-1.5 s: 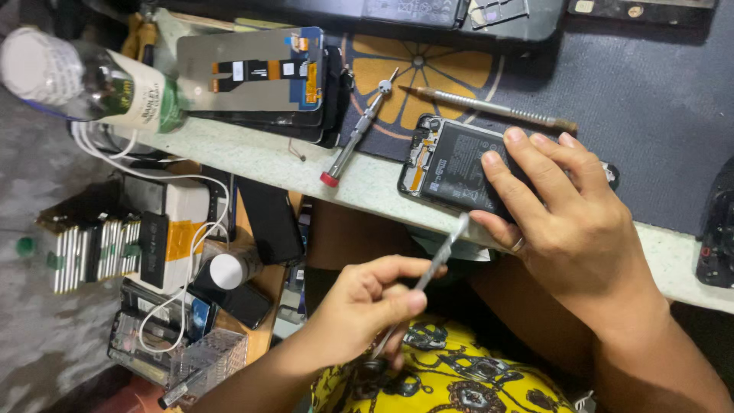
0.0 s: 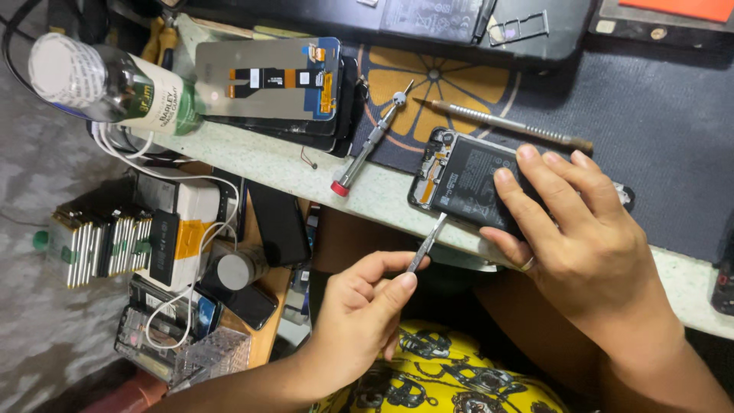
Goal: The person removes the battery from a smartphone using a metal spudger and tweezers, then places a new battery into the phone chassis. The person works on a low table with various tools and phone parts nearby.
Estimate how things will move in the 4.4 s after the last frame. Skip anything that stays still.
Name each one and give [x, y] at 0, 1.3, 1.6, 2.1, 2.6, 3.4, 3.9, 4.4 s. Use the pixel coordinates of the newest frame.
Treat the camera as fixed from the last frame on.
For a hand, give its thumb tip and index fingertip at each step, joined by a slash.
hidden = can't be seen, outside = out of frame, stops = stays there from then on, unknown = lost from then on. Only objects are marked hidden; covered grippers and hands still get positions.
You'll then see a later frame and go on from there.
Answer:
metal spudger: [414, 266] [422, 257] [409, 252] [414, 249] [420, 248] [423, 251] [419, 249] [426, 252]
left hand: [409, 280]/[426, 268] [419, 265]/[428, 280] [405, 267]/[410, 279] [411, 260]/[413, 275] [417, 260]/[419, 266] [417, 264]/[418, 282] [416, 262]/[417, 279] [425, 265]/[425, 281]
right hand: [489, 226]/[505, 175] [461, 213]/[471, 162] [455, 214]/[468, 167] [458, 220]/[470, 167] [459, 222]/[470, 168] [466, 228]/[466, 175] [484, 229]/[504, 172] [489, 229]/[504, 177]

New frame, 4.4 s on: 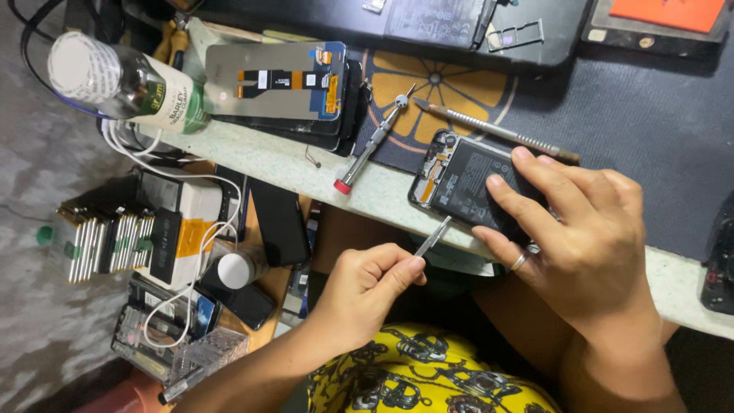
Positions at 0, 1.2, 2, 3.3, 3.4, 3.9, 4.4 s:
metal spudger: [421, 251] [429, 253] [440, 254] [427, 257] [430, 263] [441, 254] [451, 256]
left hand: [420, 264]/[420, 280] [424, 267]/[422, 281] [437, 266]/[437, 278] [425, 273]/[422, 290] [423, 279]/[420, 298] [437, 267]/[436, 289] [450, 269]/[448, 279]

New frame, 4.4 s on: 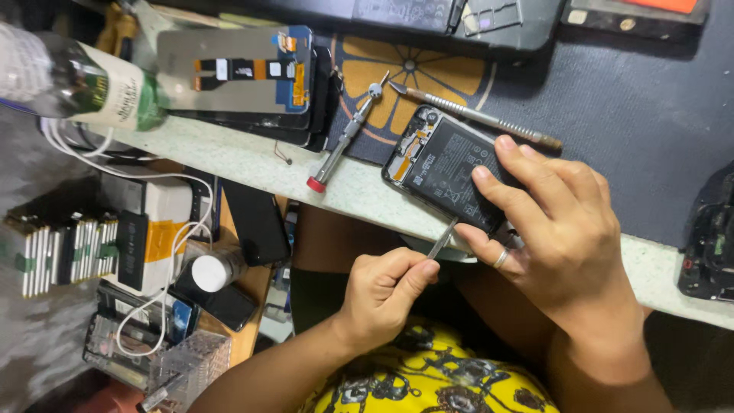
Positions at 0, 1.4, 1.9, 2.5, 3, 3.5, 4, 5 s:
metal spudger: [435, 251] [431, 269] [438, 259] [446, 255] [444, 260] [413, 244] [432, 234] [440, 241]
left hand: [433, 265]/[433, 275] [426, 285]/[422, 306] [434, 272]/[432, 294] [441, 271]/[438, 276] [437, 276]/[432, 287] [409, 259]/[408, 283] [427, 247]/[426, 266] [442, 254]/[436, 256]
right hand: [466, 224]/[484, 168] [488, 247]/[491, 175] [487, 248]/[489, 177] [488, 232]/[490, 181] [490, 228]/[488, 178] [491, 231]/[487, 183] [467, 246]/[485, 177] [475, 212]/[483, 160]

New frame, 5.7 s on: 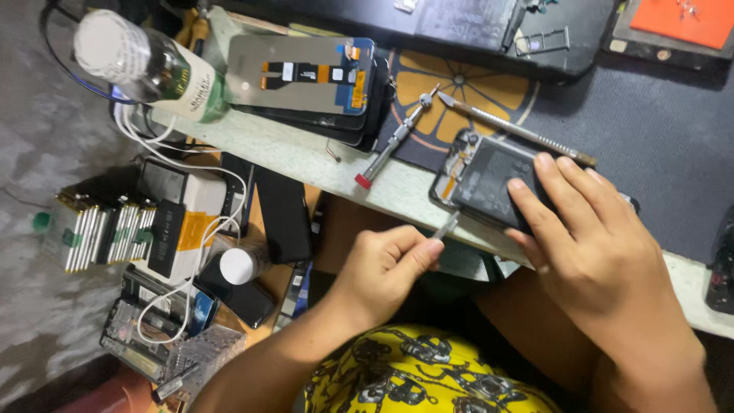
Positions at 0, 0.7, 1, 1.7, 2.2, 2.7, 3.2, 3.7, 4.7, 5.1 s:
metal spudger: [439, 234] [425, 240] [409, 234] [430, 232] [437, 232] [443, 232] [395, 244] [409, 118] [439, 105] [442, 110]
red-capped screwdriver: [397, 138] [397, 138] [397, 138] [397, 138] [397, 138] [397, 138] [397, 138] [397, 138] [416, 111] [414, 113]
left hand: [436, 243]/[431, 264] [423, 250]/[417, 269] [405, 247]/[400, 267] [426, 245]/[422, 263] [436, 243]/[431, 253] [445, 243]/[439, 246] [394, 260]/[388, 261] [394, 174]/[409, 122] [416, 148]/[422, 110] [417, 153]/[427, 117]
right hand: [517, 229]/[518, 183] [478, 210]/[490, 159] [479, 206]/[491, 161] [479, 207]/[491, 162] [482, 210]/[497, 165] [488, 200]/[493, 158] [479, 209]/[500, 163] [526, 187]/[539, 163] [591, 190]/[586, 180] [612, 191]/[604, 183]

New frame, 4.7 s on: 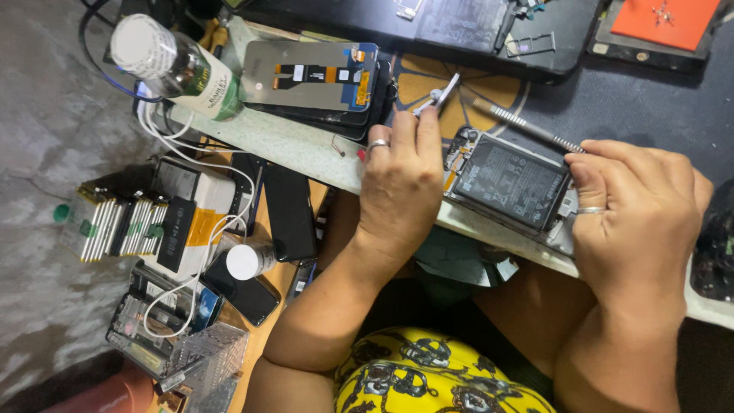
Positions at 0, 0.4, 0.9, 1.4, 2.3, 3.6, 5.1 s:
metal spudger: [440, 103] [443, 107] [430, 136] stops
black phone battery: [509, 184] [509, 184] [532, 191] [513, 177] [509, 178] [393, 132] [565, 132]
opened smartphone chassis: [523, 190] [523, 190] [537, 198] [525, 195] [520, 197] [525, 185] [543, 143]
red-capped screwdriver: [420, 109] [418, 111] [404, 123] stops
left hand: [420, 143]/[425, 109] [421, 148]/[430, 114] [514, 230]/[520, 184] [528, 227]/[542, 186] [542, 221]/[542, 193] [329, 133]/[350, 125] [553, 168]/[549, 113]
right hand: [581, 181]/[577, 172] [601, 182]/[594, 176] [530, 251]/[553, 192] [551, 233]/[565, 179] [556, 239]/[559, 181] [532, 245]/[551, 200] [582, 153]/[577, 159]

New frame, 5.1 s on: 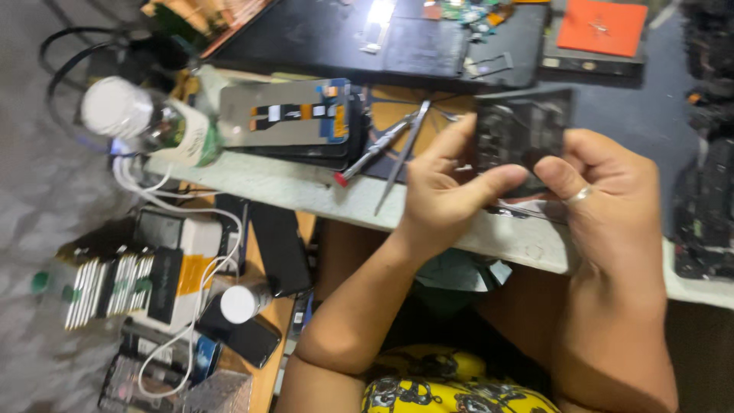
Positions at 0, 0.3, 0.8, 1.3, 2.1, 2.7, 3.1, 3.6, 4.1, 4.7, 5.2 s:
black phone battery: [522, 140] [528, 145] [555, 177] [580, 175] [552, 189] [533, 204] [530, 203] [529, 203] [519, 200] [535, 202] [560, 196]
left hand: [515, 174]/[504, 126] [518, 179]/[501, 131] [536, 206]/[527, 149] [540, 220]/[536, 188] [522, 196]/[522, 185] [519, 189]/[509, 197] [519, 190]/[510, 191] [508, 194]/[505, 188] [502, 186]/[495, 184] [518, 205]/[506, 194] [534, 219]/[524, 194]
right hand: [540, 158]/[536, 164] [536, 159]/[540, 168] [602, 181]/[579, 148] [632, 172]/[618, 179] [569, 160]/[574, 152] [530, 182]/[540, 176] [538, 188]/[544, 176] [554, 188]/[541, 178] [565, 203]/[552, 179] [564, 193]/[566, 185] [615, 191]/[593, 191]

